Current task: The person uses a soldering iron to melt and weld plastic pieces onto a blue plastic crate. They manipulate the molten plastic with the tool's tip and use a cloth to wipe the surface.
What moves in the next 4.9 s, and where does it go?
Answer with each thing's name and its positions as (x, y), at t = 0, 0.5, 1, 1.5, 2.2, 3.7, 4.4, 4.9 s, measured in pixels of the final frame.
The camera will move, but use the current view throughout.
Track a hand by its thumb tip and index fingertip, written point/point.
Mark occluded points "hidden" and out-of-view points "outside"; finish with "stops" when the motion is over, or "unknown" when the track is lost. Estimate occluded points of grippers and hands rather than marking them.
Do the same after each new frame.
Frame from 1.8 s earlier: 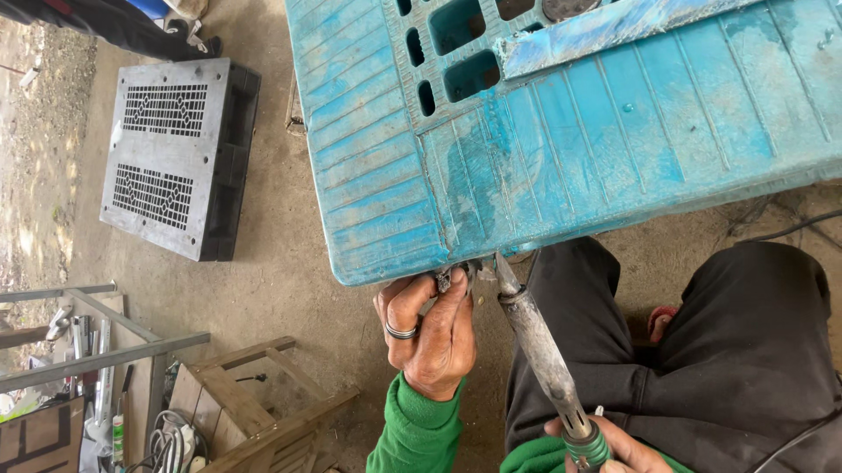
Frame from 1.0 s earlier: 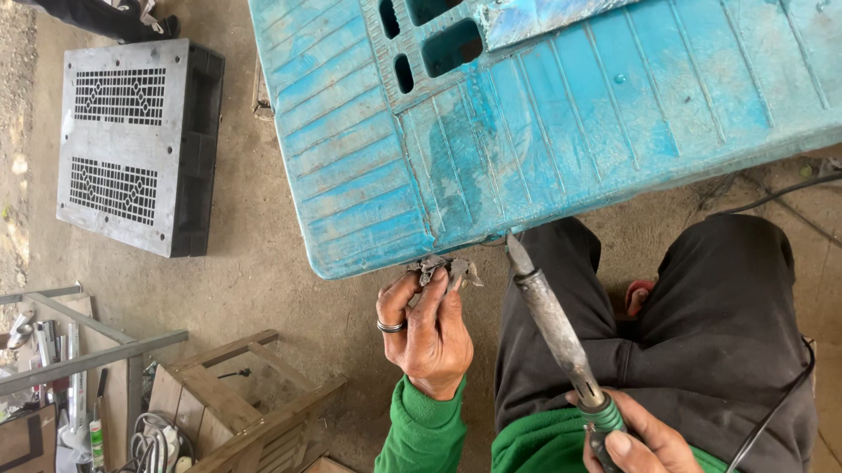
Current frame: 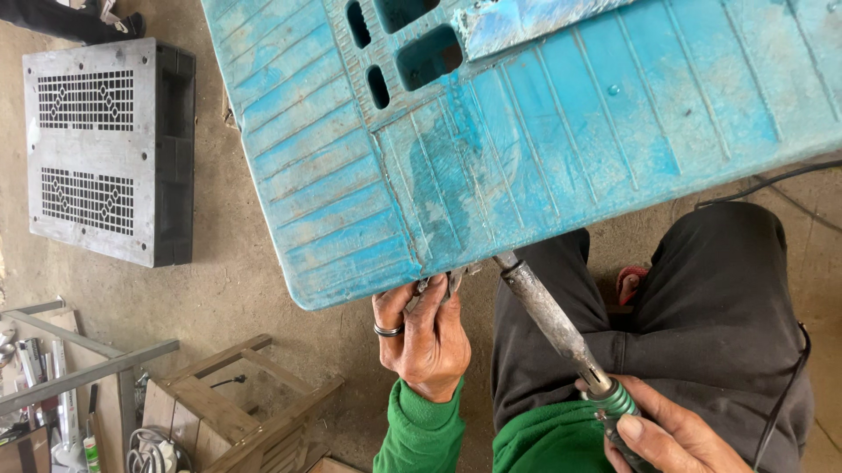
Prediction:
green-handled soldering iron: (583, 360) (580, 365) (571, 368) (569, 370) (579, 373) (603, 378) (683, 262) (689, 252)
dirty gray rag: (445, 280) (437, 284) (441, 280) (445, 280) (437, 287) (431, 301) (455, 306) (454, 301)
left hand: (452, 281)/(438, 274) (449, 282)/(439, 275) (443, 287)/(431, 282) (444, 283)/(431, 279) (448, 285)/(434, 278) (434, 307)/(414, 302) (465, 319)/(449, 310) (465, 313)/(448, 304)
right hand: (623, 408)/(593, 390) (620, 416)/(588, 392) (604, 414)/(585, 389) (604, 420)/(582, 395) (632, 422)/(586, 398) (639, 428)/(627, 377) (741, 299)/(720, 250) (733, 240)/(741, 276)

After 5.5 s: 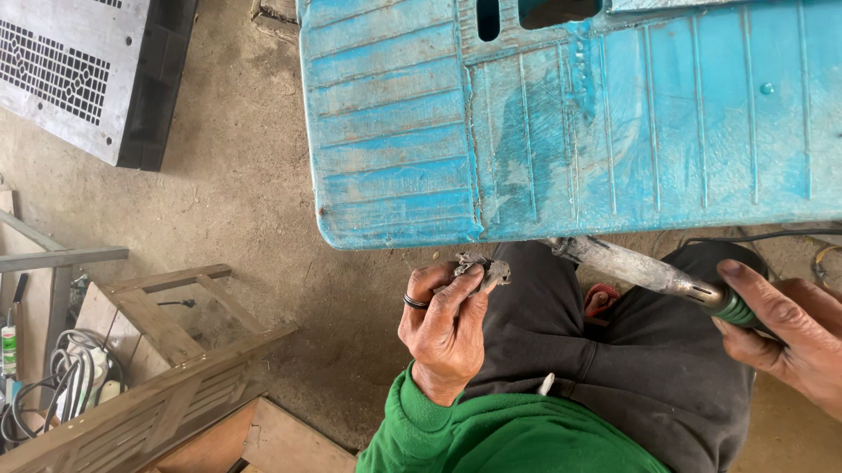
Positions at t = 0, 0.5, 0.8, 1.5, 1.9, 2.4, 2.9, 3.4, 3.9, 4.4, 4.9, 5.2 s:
green-handled soldering iron: (688, 288) (670, 291) (645, 298) (669, 300) (647, 304) (625, 302) (635, 311) (619, 309) (609, 317) (606, 319) (635, 340) (645, 357)
dirty gray rag: (483, 269) (481, 266) (482, 262) (485, 261) (477, 262) (471, 267) (467, 268) (462, 266) (463, 265) (460, 268) (452, 270) (465, 252)
left hand: (490, 283)/(476, 270) (488, 282)/(476, 269) (490, 279)/(476, 267) (493, 278)/(479, 264) (486, 279)/(470, 266) (481, 286)/(467, 273) (479, 287)/(462, 275) (474, 286)/(457, 275) (475, 284)/(458, 273) (470, 287)/(455, 276) (463, 288)/(449, 278) (484, 251)/(476, 247)
right hand: (740, 326)/(719, 290) (699, 340)/(702, 272) (678, 352)/(690, 276) (695, 343)/(705, 281) (667, 352)/(691, 286) (647, 354)/(667, 289) (653, 359)/(677, 295) (647, 364)/(665, 299) (626, 370)/(647, 308) (620, 362)/(647, 313) (632, 381)/(669, 335) (639, 397)/(673, 358)

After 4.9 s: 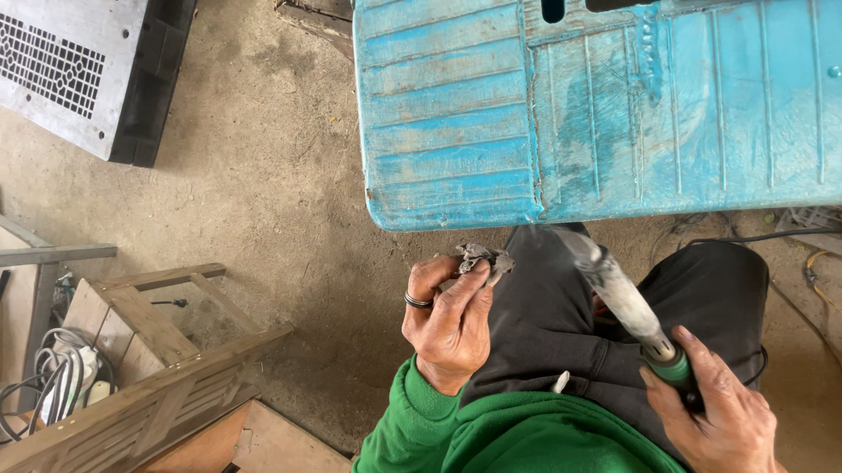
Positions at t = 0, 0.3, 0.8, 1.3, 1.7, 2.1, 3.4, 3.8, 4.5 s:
green-handled soldering iron: (651, 336) (660, 353) (661, 335) (681, 357) (689, 373) (786, 401) (747, 316) (759, 320) (813, 344)
dirty gray rag: (484, 259) (500, 241) (561, 228) (623, 217) (706, 288) (780, 351) (748, 251) (755, 252) outside
left hand: (494, 278)/(483, 265) (516, 241)/(513, 234) (567, 237)/(568, 225) (621, 242)/(633, 224) (631, 259)/(617, 230) (749, 313)/(746, 293) (712, 216)/(724, 212) (722, 217)/(729, 210) outside
right hand: (648, 377)/(686, 331) (654, 393)/(688, 354) (673, 405)/(666, 355) (685, 416)/(680, 366) (694, 446)/(693, 394) (768, 461)/(778, 409) (740, 360)/(768, 315) (753, 367)/(776, 317) (801, 394)/(821, 356)

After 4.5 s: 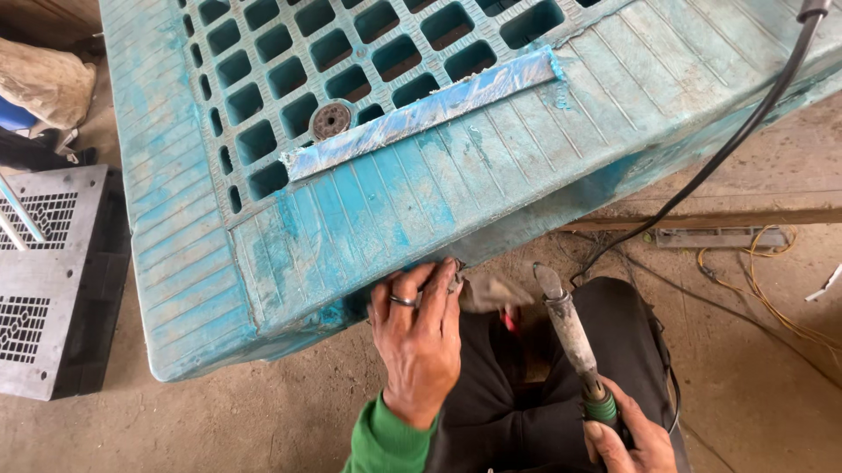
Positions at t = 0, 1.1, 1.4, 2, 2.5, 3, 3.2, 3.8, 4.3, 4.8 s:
green-handled soldering iron: (587, 373) (583, 254) (584, 249) (569, 210) (567, 187) (582, 197) (576, 193) (549, 210) (599, 250) (601, 252)
dirty gray rag: (487, 290) (580, 348) (568, 334) (546, 309) (501, 266) (593, 318) (562, 273) outside outside hidden
left hand: (453, 295)/(446, 265) (582, 262)/(614, 279) (574, 248)/(620, 270) (543, 272)/(554, 249) (510, 263)/(506, 231) (584, 260)/(621, 252) (574, 270)/(588, 250) outside outside (553, 263)/(574, 267)
right hand: (590, 420)/(599, 381) (669, 350)/(644, 285) (641, 385)/(642, 306) (573, 296)/(590, 261) (589, 277)/(604, 233) (595, 271)/(612, 220) (592, 285)/(608, 235) (572, 300)/(582, 263) (638, 296)/(623, 265) (635, 347)/(637, 300)

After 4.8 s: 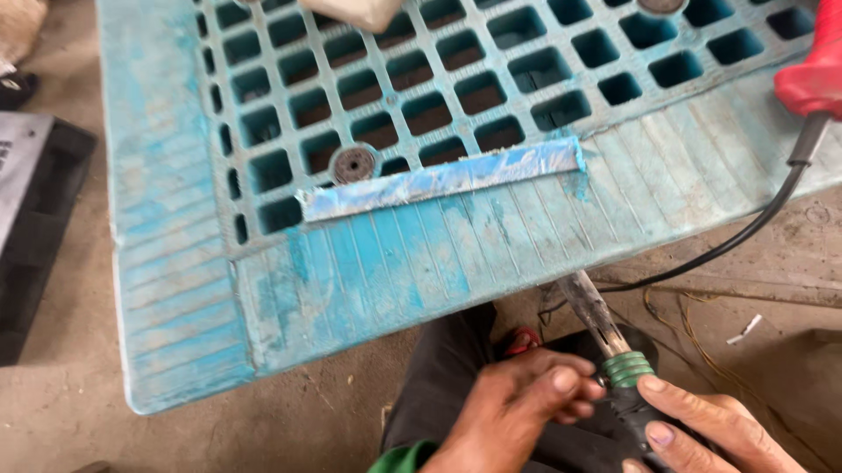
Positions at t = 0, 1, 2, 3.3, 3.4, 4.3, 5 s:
green-handled soldering iron: (616, 348) (608, 341) (608, 326) (563, 341) (557, 338) (541, 343) (579, 367)
left hand: (578, 376)/(590, 368) (626, 376)/(673, 370) (618, 375)/(660, 365) (583, 381)/(610, 367) (576, 376)/(603, 364) (545, 384)/(577, 376) (572, 414)/(597, 400)
right hand: (643, 456)/(656, 418) (629, 432)/(653, 389) (622, 426)/(642, 381) (593, 433)/(614, 391) (583, 430)/(603, 387) (570, 445)/(593, 402) (660, 449)/(652, 425)

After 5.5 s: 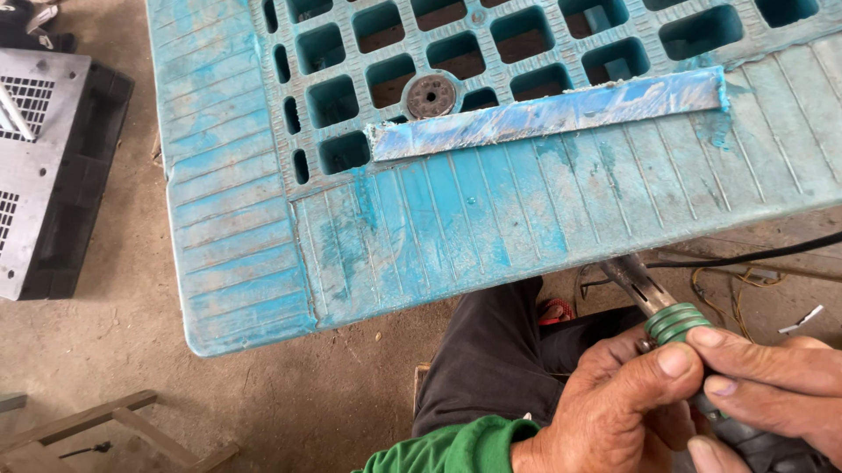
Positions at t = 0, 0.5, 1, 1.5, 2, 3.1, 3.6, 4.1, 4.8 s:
green-handled soldering iron: (659, 306) (650, 295) (638, 314) (578, 362) (415, 360) (396, 361) (423, 375) (404, 339) (446, 384)
left hand: (675, 348)/(701, 343) (659, 340)/(686, 336) (644, 364)/(676, 354) (590, 432)/(616, 396) (419, 409)/(471, 386) (413, 405)/(467, 392) (430, 435)/(493, 395) (412, 388)/(470, 364) (443, 450)/(505, 410)
right hand: (703, 426)/(713, 379) (669, 410)/(711, 368) (680, 432)/(691, 390) (624, 450)/(634, 416) outside/(442, 427) outside/(435, 432) outside/(472, 443) (438, 451)/(441, 405) (496, 472)/(497, 448)

